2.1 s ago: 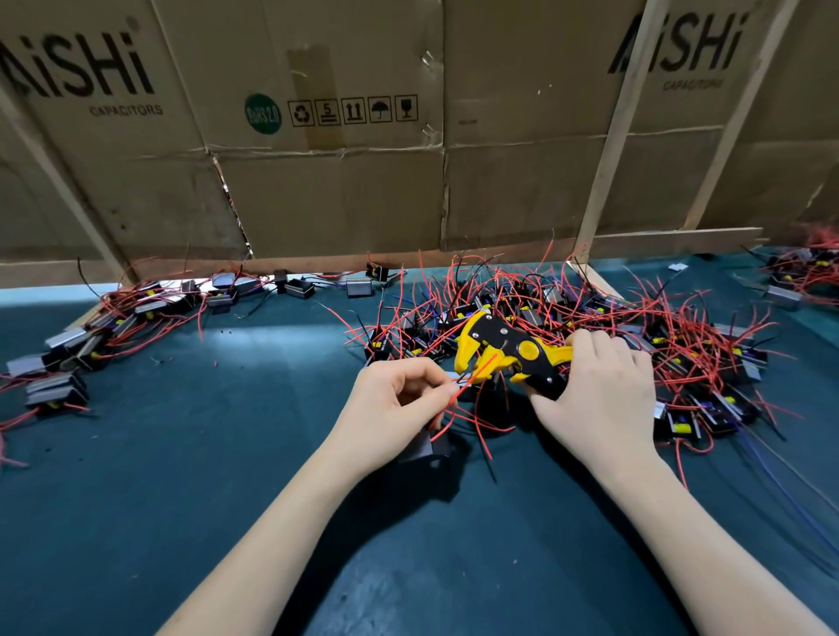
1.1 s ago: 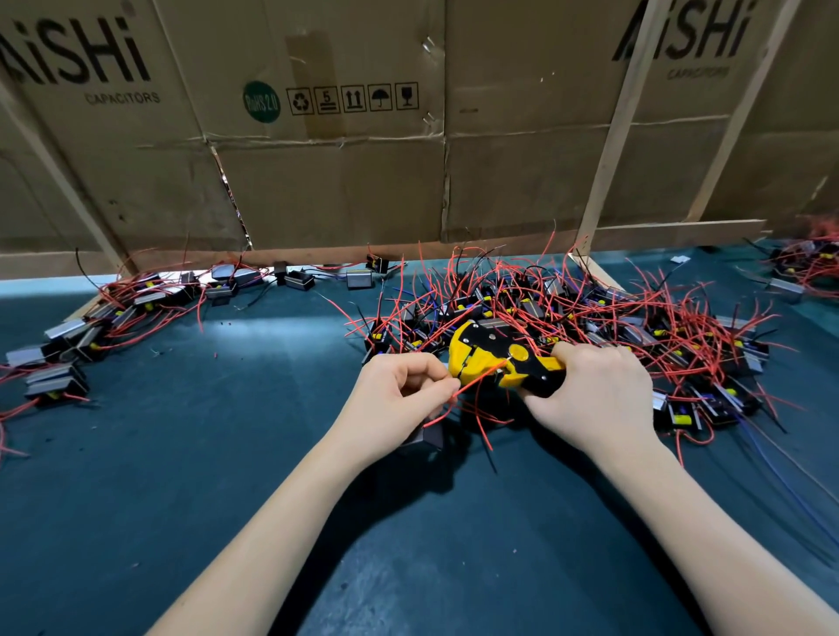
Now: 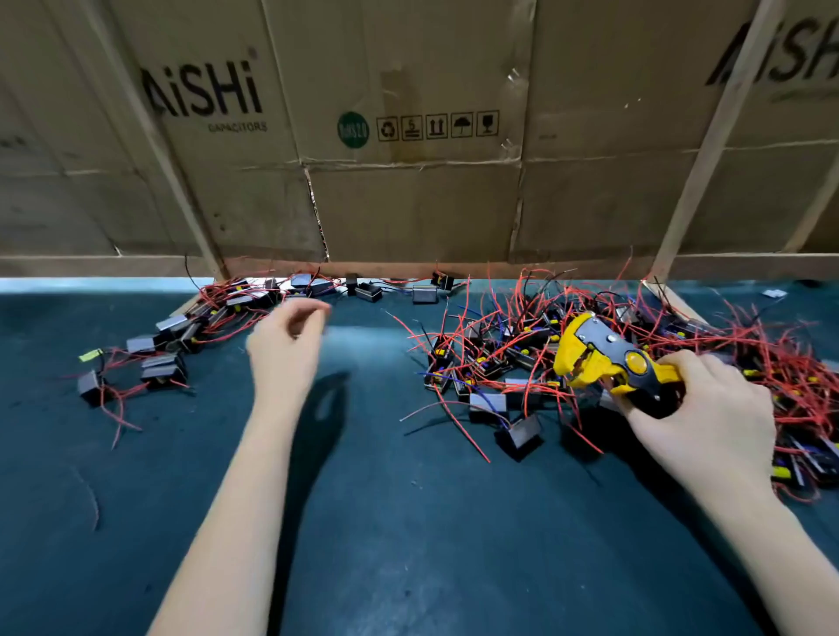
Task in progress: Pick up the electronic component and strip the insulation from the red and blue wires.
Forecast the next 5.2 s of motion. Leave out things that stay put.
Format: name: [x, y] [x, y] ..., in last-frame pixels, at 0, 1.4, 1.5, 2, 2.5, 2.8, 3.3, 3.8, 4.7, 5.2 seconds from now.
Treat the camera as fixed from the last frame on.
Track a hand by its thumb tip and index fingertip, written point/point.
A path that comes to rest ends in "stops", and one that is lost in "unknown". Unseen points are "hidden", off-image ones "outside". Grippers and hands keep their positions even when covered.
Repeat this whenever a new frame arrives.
yellow and black wire stripper: [616, 359] [601, 366] [602, 366] [596, 363] [579, 372] [576, 373] [572, 378] [586, 370] [571, 381] [563, 391]
small grey-black component with wires: [160, 362] [403, 384] [404, 377] [487, 431] [513, 449] [512, 453] [506, 453] [500, 451] [490, 452] [495, 459]
left hand: [320, 319]/[330, 315] [418, 370]/[419, 371] [405, 350]/[409, 353] [505, 397]/[505, 397] [524, 412]/[522, 414] [526, 415]/[527, 420] [528, 421]/[529, 430] [523, 419]/[519, 416] [513, 423]/[484, 405] [511, 427]/[481, 408]
right hand: [619, 399]/[665, 380] [610, 404]/[653, 389] [611, 404]/[653, 388] [605, 398]/[651, 383] [591, 402]/[638, 381] [598, 406]/[645, 379] [601, 402]/[645, 396] [605, 403]/[653, 378] [592, 410]/[639, 388] [595, 423]/[632, 415]

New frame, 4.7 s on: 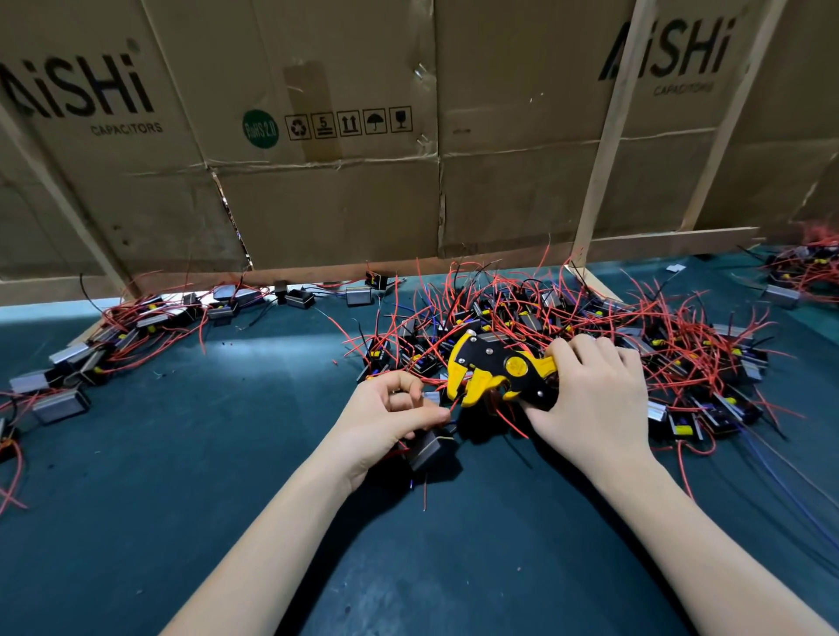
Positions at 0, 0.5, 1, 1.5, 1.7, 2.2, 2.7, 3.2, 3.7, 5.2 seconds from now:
yellow and black wire stripper: [501, 368] [494, 379] [515, 360] [540, 340] [543, 339] [536, 347] [534, 347] [529, 350] [503, 362] [506, 351]
small grey-black component with wires: [423, 450] [430, 456] [419, 458] [432, 372] [432, 372] [432, 372] [432, 372] [432, 372] [432, 372] hidden
small grey-black component with wires: [60, 405] [60, 405] [60, 405] [60, 405] [60, 405] [67, 393] [446, 468] [441, 468] [443, 451] [413, 420]
left hand: [447, 417]/[416, 403] [446, 422]/[414, 406] [437, 415]/[433, 405] [381, 346]/[367, 290] [208, 331]/[205, 305] [83, 423]/[66, 411] [362, 391]/[359, 390] [408, 489]/[409, 464] [448, 469]/[445, 430] [388, 372]/[364, 392]
right hand: [522, 394]/[562, 368] [526, 406]/[557, 394] [530, 385]/[569, 361] [545, 375]/[580, 353] [546, 378]/[583, 354] [542, 386]/[579, 360] [541, 387]/[577, 362] [538, 383]/[570, 358] [481, 387]/[467, 434] [485, 376]/[483, 400]

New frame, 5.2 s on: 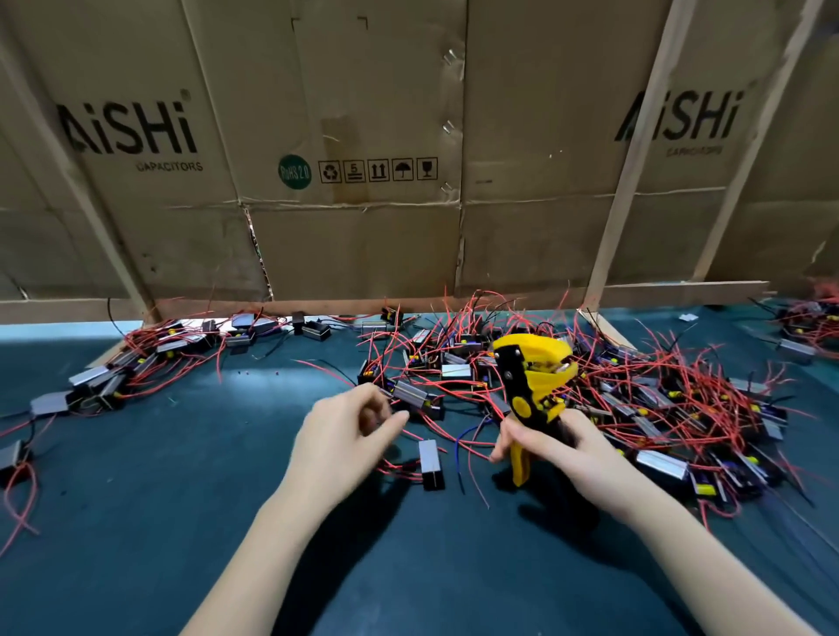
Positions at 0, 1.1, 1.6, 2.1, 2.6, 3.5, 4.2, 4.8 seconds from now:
yellow and black wire stripper: [527, 400] [523, 434] [537, 404] [563, 390] [541, 418] [538, 388] stops
small grey-black component with wires: [430, 464] [404, 533] [403, 550] [419, 513] [419, 493] [438, 477] [430, 467] [430, 476]
left hand: [407, 413]/[382, 433] [398, 469]/[395, 467] [429, 485]/[441, 478] [424, 464]/[430, 453] [447, 452]/[447, 457] [439, 432]/[437, 432] [418, 459]/[406, 409] [437, 431]/[443, 434]
right hand: [507, 425]/[502, 448] [501, 489]/[487, 466] [519, 438]/[497, 451] [518, 430]/[508, 442] [501, 482]/[498, 468] [540, 421]/[588, 410] stops

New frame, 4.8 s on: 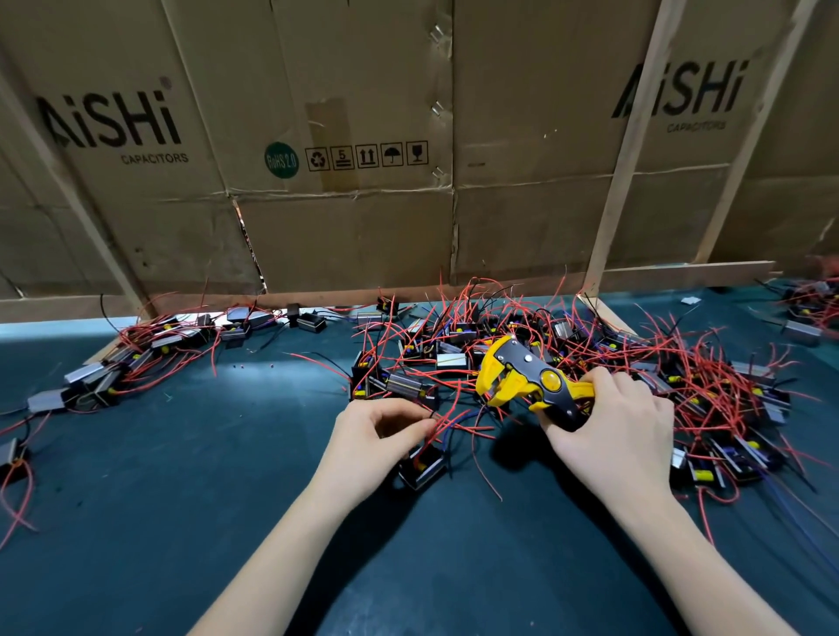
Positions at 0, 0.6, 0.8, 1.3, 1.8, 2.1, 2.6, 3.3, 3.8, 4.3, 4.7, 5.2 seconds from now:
yellow and black wire stripper: [534, 378] [521, 384] [508, 391] [534, 375] [506, 391] [506, 394] [503, 401] [520, 393] [515, 399] [513, 402] [513, 402] [516, 395]
small grey-black component with wires: [422, 467] [432, 499] [428, 491] [411, 462] [444, 507] [448, 513] [432, 520] [412, 505] [420, 493] [395, 515] [386, 513] [387, 506]
left hand: [429, 421]/[436, 424] [458, 426]/[458, 440] [449, 414]/[451, 427] [442, 404]/[444, 416] [454, 426]/[455, 442] [448, 431]/[451, 449] [447, 437]/[449, 458] [427, 435]/[444, 443] [437, 454]/[435, 430] [442, 450]/[438, 429] [440, 443]/[446, 446] [454, 441]/[454, 451]
right hand: [537, 414]/[587, 396] [527, 422]/[579, 397] [514, 428]/[558, 407] [531, 406]/[580, 391] [524, 430]/[565, 398] [527, 429]/[570, 408] [519, 439]/[568, 429] [535, 426]/[581, 403] [534, 433]/[574, 405] [532, 434]/[570, 409] [532, 435]/[571, 412] [533, 430]/[578, 405]

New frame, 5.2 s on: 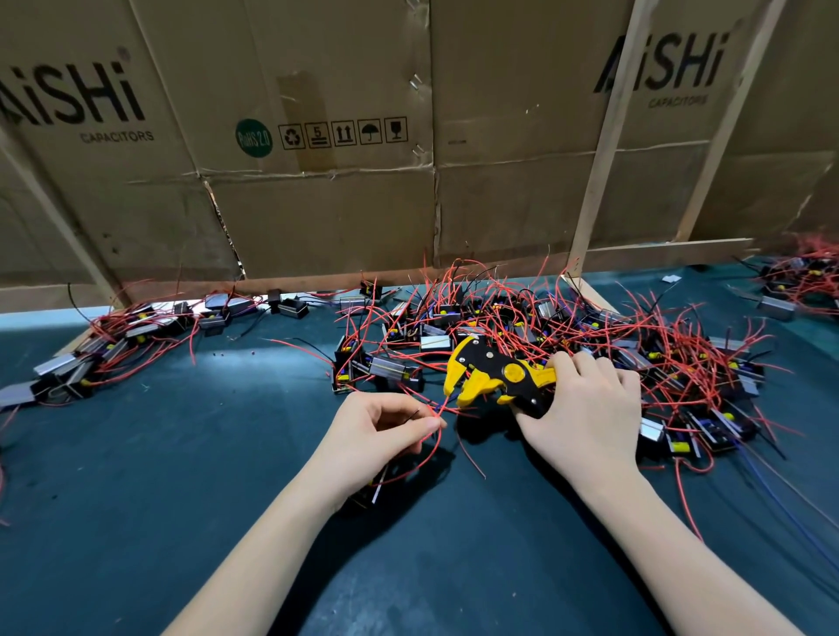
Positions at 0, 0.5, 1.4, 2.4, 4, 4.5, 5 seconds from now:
yellow and black wire stripper: [499, 375] [492, 379] [507, 369] [463, 461] [482, 413] [490, 396] [497, 381]
small grey-black component with wires: [371, 488] [370, 487] [422, 480] [423, 464] [427, 470] [429, 457] [442, 458]
left hand: [437, 422]/[437, 432] [437, 419]/[436, 431] [416, 425]/[419, 414] [401, 404]/[404, 404] [412, 432]/[409, 439] [416, 442]/[414, 437] [415, 438]/[426, 443]
right hand: [517, 408]/[560, 383] [510, 418]/[550, 389] [475, 404]/[447, 438] [466, 481]/[474, 534] [476, 422]/[478, 499] unknown

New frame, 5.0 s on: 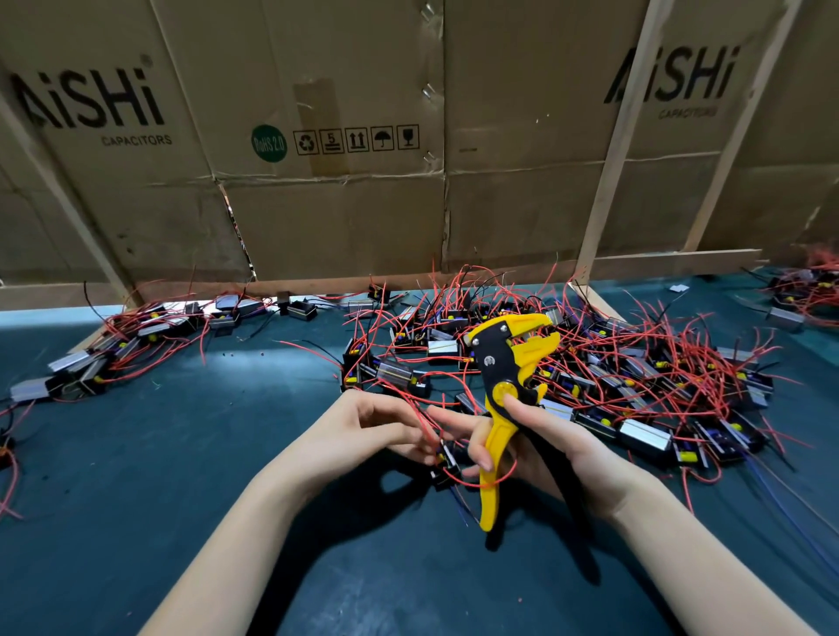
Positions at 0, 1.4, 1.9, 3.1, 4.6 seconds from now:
yellow and black wire stripper: [506, 386] [529, 368] [512, 378] [504, 379] [529, 363]
small grey-black component with wires: [450, 462] [415, 457] [430, 474] [436, 478] [447, 400]
left hand: [422, 441]/[434, 446] [448, 411]/[449, 428] [444, 409]/[449, 426] [445, 412]/[448, 430] [251, 357]/[246, 368]
right hand: [495, 400]/[485, 467] [531, 403]/[579, 398] [521, 415]/[564, 402] [516, 421]/[560, 420] [509, 389]/[496, 408]

